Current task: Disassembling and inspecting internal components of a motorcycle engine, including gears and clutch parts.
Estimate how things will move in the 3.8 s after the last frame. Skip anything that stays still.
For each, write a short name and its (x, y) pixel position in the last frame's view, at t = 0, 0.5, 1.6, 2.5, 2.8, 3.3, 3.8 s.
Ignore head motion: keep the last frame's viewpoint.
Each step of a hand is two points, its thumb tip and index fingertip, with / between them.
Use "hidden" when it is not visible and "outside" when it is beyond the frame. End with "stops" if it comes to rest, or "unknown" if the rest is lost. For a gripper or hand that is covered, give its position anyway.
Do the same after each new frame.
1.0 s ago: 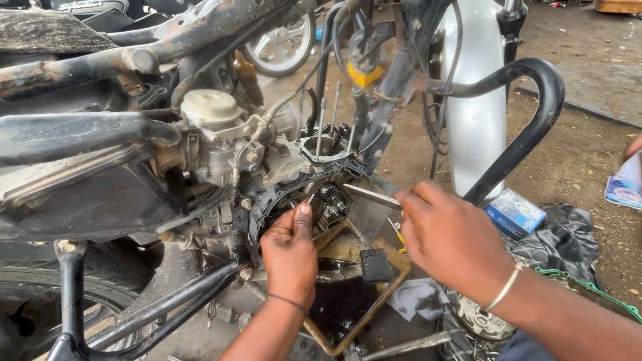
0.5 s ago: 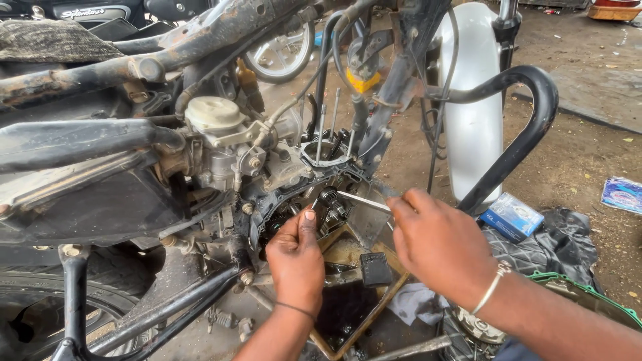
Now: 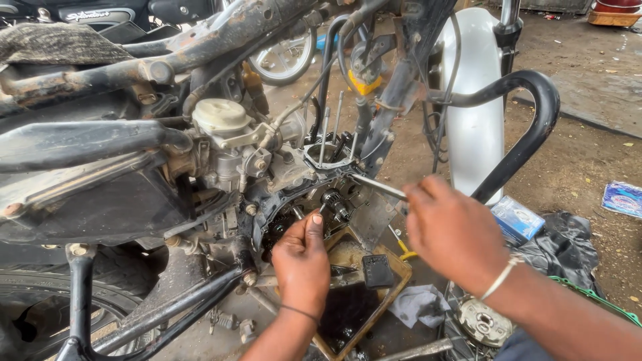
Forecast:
flat metal file: (387, 189) (390, 212) (347, 243) (353, 242) (357, 251) (359, 216) (377, 229)
small metal engine part: (321, 210) (302, 231) (308, 227) (314, 229) (311, 236) (312, 208) (301, 212)
left hand: (315, 218)/(321, 217) (278, 211)/(304, 214) (296, 203)/(337, 213) (311, 206)/(341, 214) (299, 203)/(328, 212) (290, 196)/(313, 203) (282, 199)/(301, 198)
right hand: (411, 216)/(403, 190) (409, 229)/(405, 206) (388, 281)/(363, 239) (400, 284)/(363, 232) (406, 284)/(370, 239) (405, 250)/(380, 219) (414, 243)/(385, 219)

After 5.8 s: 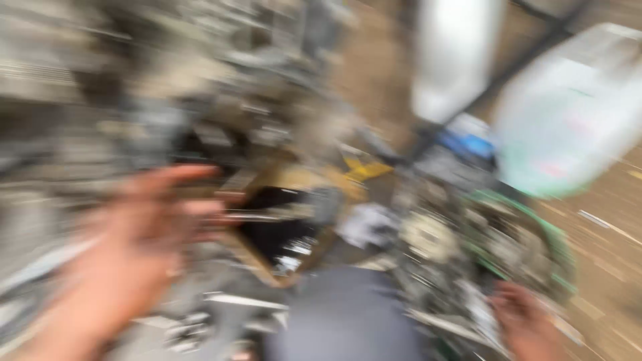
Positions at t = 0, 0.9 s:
left hand: (188, 217)/(198, 180) (229, 295)/(171, 236)
right hand: (490, 309)/(492, 297) (188, 304)/(177, 287)

